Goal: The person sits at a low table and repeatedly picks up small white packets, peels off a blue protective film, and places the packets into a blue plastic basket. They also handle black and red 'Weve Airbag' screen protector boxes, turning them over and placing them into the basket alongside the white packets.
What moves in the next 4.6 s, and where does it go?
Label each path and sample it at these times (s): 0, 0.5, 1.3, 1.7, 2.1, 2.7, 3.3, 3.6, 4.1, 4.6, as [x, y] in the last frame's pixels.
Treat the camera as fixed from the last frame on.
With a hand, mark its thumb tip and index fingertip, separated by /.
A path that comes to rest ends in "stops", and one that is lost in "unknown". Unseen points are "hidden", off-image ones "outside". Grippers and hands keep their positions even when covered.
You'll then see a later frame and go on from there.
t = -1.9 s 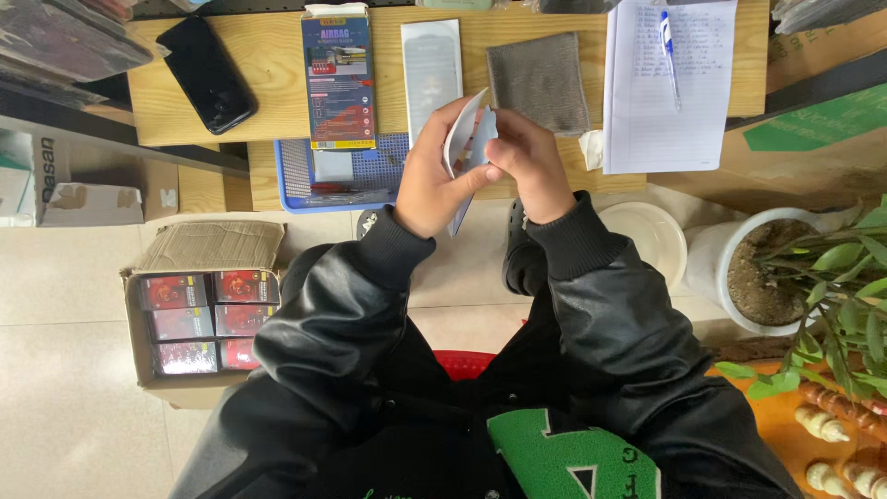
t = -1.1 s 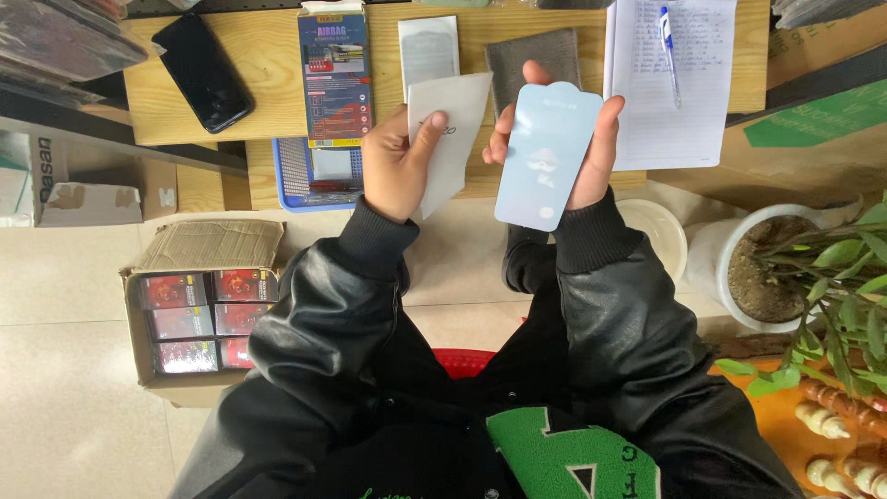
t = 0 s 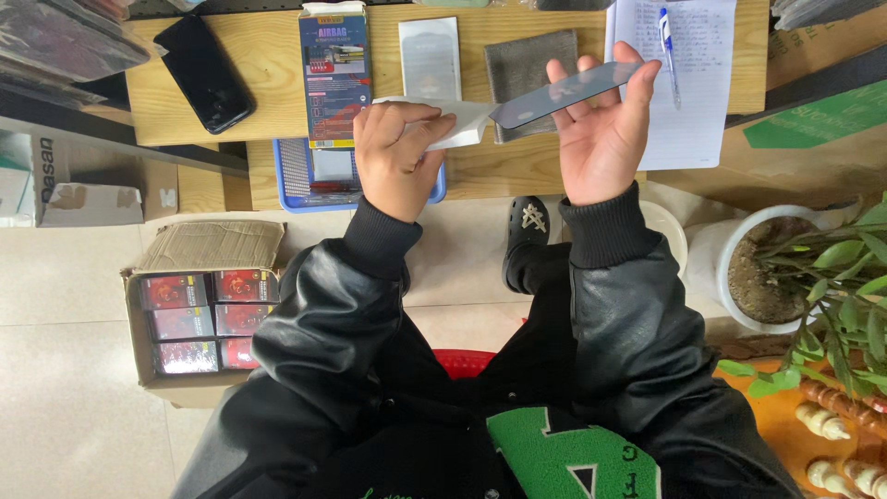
white sleeve with handwritten label: [450, 122] [481, 128] [431, 131] [402, 135] [461, 122] [486, 158] [470, 150] [443, 124] [337, 85] [346, 79]
screen protector with pale blue backing: [565, 94] [524, 102] hidden hidden hidden hidden hidden hidden hidden hidden
left hand: [434, 140]/[452, 127] [471, 144]/[471, 135] [426, 106]/[414, 116] [316, 72]/[352, 88] [441, 116]/[436, 133] [479, 153]/[460, 164] [464, 143]/[440, 159] [421, 108]/[414, 128] [319, 76]/[317, 78] [334, 91]/[325, 70]
right hand: [658, 79]/[619, 56] [522, 130]/[542, 80] [447, 177]/[458, 161] [422, 214]/[439, 240] [431, 168]/[436, 194] [537, 90]/[544, 141] [520, 100]/[528, 98] [523, 95]/[527, 97] [461, 156]/[463, 154] [457, 157]/[459, 158]

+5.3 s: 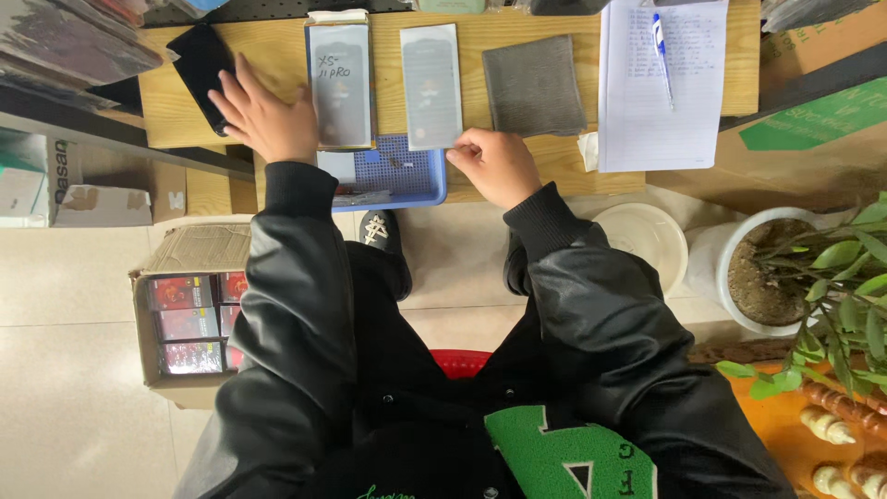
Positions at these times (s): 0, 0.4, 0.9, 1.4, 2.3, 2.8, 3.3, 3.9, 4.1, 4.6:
plain white sleeve: [431, 86] [431, 86] [437, 88] [427, 108] [448, 143] [453, 141] [460, 159] [521, 235] [535, 229] [499, 242]
black and red Weva screen protector: hidden hidden hidden hidden hidden [450, 63] [457, 73] [572, 112] [602, 97] [554, 127]
left hand: [305, 95]/[236, 59] [364, 115]/[332, 75] [402, 141]/[378, 94] [385, 113]/[429, 113] [396, 120]/[499, 142] [413, 114]/[496, 146] [416, 137]/[493, 128] [500, 215]/[560, 232] [516, 227]/[561, 240] [496, 200]/[561, 199]
right hand: [452, 160]/[457, 163] [437, 135]/[471, 125] [455, 126]/[472, 132] [449, 158]/[458, 172] [437, 205]/[447, 220] [442, 202]/[457, 198] [538, 125]/[513, 101] [646, 81]/[585, 40] [688, 66]/[640, 17] [632, 75]/[583, 41]

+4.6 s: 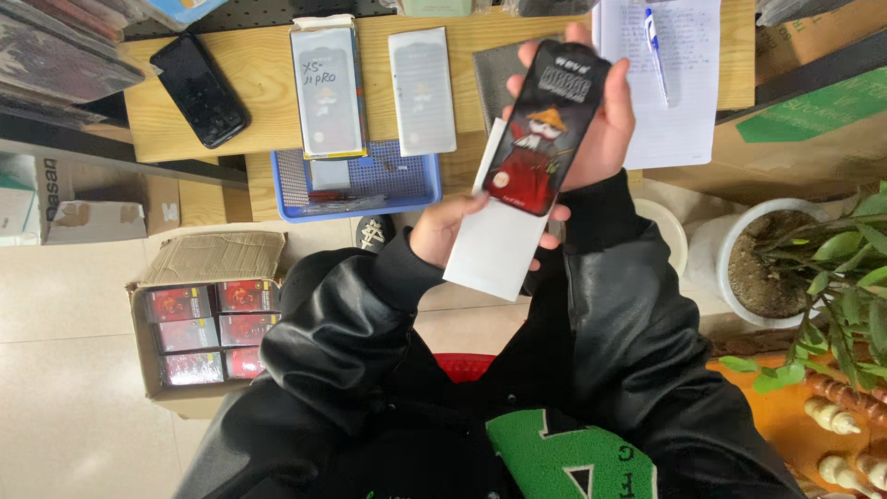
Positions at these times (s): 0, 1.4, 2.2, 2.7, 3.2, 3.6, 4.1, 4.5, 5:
plain white sleeve: [492, 249] [419, 156] [433, 162] [453, 171] [405, 146] [444, 171] [452, 171] [440, 165] [437, 152]
black and red Weva screen protector: [546, 128] [432, 147] [444, 153] [464, 168] [419, 133] [462, 174] [471, 176] [455, 162] [444, 157]
left hand: [488, 206]/[555, 201] [392, 132]/[451, 114] [398, 134]/[452, 116] [431, 147]/[472, 140] [372, 123]/[443, 121] [431, 145]/[491, 144] [450, 158]/[496, 149] [419, 146]/[479, 152] [410, 134]/[474, 129]
right hand: [624, 71]/[572, 38] [445, 235]/[409, 170] [450, 235]/[411, 175] [501, 185]/[484, 103] [423, 264]/[385, 209] [472, 205]/[443, 132] [483, 189]/[470, 106] [497, 171]/[496, 83] [493, 204]/[476, 116]

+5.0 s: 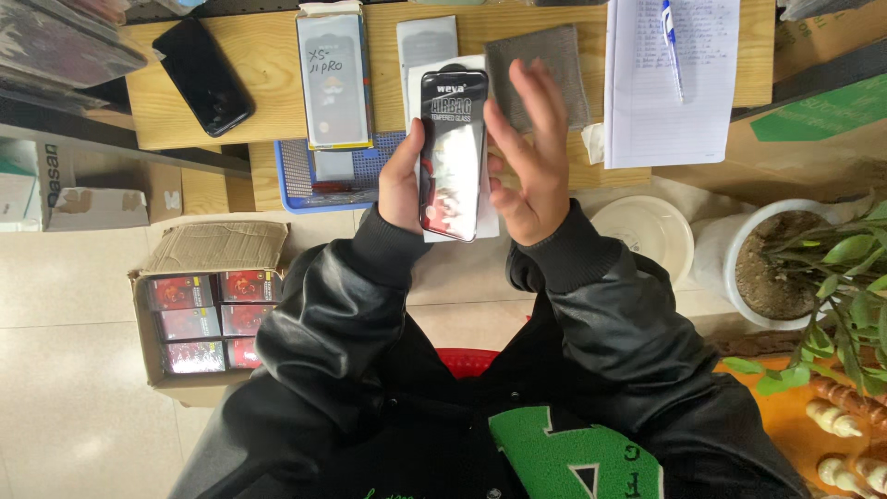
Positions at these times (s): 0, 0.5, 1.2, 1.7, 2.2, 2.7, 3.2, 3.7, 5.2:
plain white sleeve: [446, 147] [404, 125] [390, 147] [396, 141] [407, 127] [465, 138] [418, 131] [400, 136] [400, 150]
black and red Weva screen protector: [453, 152] [396, 112] [409, 120] [392, 119] [436, 129] [475, 145] [451, 124] [436, 122] [447, 139]
left hand: [419, 128]/[484, 124] [359, 100]/[427, 87] [358, 105]/[440, 95] [330, 106]/[409, 80] [434, 144]/[420, 76] [488, 209]/[445, 80] [486, 188]/[405, 63] [332, 117]/[392, 56] [361, 108]/[397, 89]
right hand: [504, 203]/[489, 111] [480, 251]/[439, 188] [462, 264]/[419, 199] [490, 247]/[459, 177] [468, 255]/[429, 191] [503, 208]/[475, 146] [496, 170]/[522, 80] [462, 172]/[502, 92] [470, 176]/[530, 157]

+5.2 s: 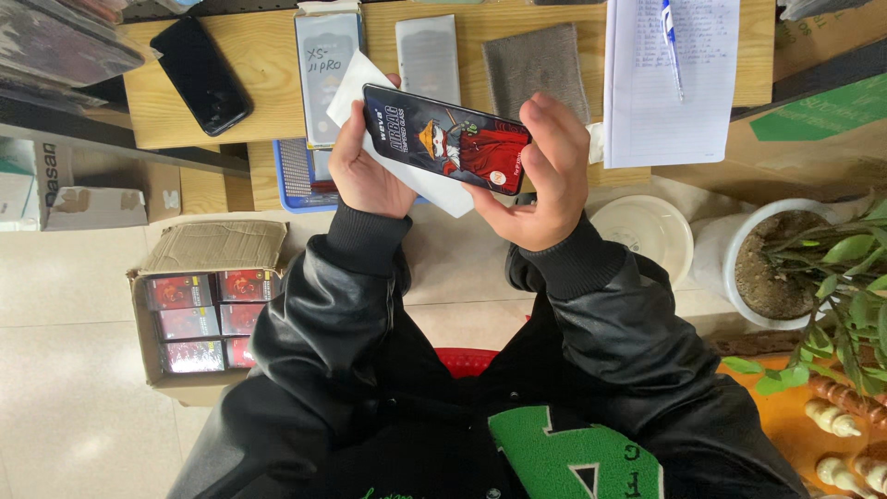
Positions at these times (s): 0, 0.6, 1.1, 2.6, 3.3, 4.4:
plain white sleeve: [399, 150] [402, 151] [403, 153] [458, 139] [468, 149] [422, 152]
black and red Weva screen protector: [446, 139] [448, 138] [452, 132] [564, 85] [548, 119] hidden
left hand: [360, 108]/[396, 89] [363, 108]/[399, 89] [366, 106]/[398, 86] [448, 147]/[463, 130] [483, 157]/[481, 154] [377, 91]/[386, 108]
right hand: [469, 176]/[529, 157] [468, 178]/[536, 156] [473, 171]/[538, 142] [535, 114]/[598, 53] [533, 132]/[630, 51] [439, 216]/[446, 215]

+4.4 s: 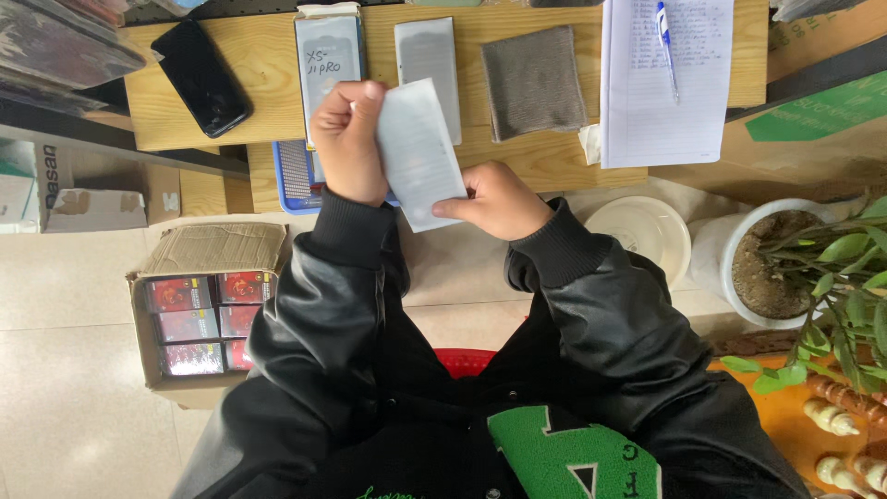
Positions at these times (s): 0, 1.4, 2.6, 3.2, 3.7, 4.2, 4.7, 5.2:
plain white sleeve: [420, 152] [497, 150] [329, 69] [328, 57] [327, 84] stops
plain white sleeve: [427, 55] [427, 55] [427, 55] [427, 55] [427, 55] [420, 87] [392, 128] hidden
left hand: [375, 92]/[384, 109] [481, 151]/[462, 167] [330, 116]/[318, 92] [373, 101]/[355, 77] [446, 147]/[424, 117] [445, 147]/[417, 110] [389, 82]/[423, 86] [361, 93]/[470, 99]
right hand: [437, 216]/[444, 215] [521, 102]/[513, 151] [496, 120]/[488, 141] [451, 136]/[479, 135] [454, 136]/[464, 135] [474, 133]/[474, 136] [459, 175]/[449, 154] [444, 182]/[441, 198]

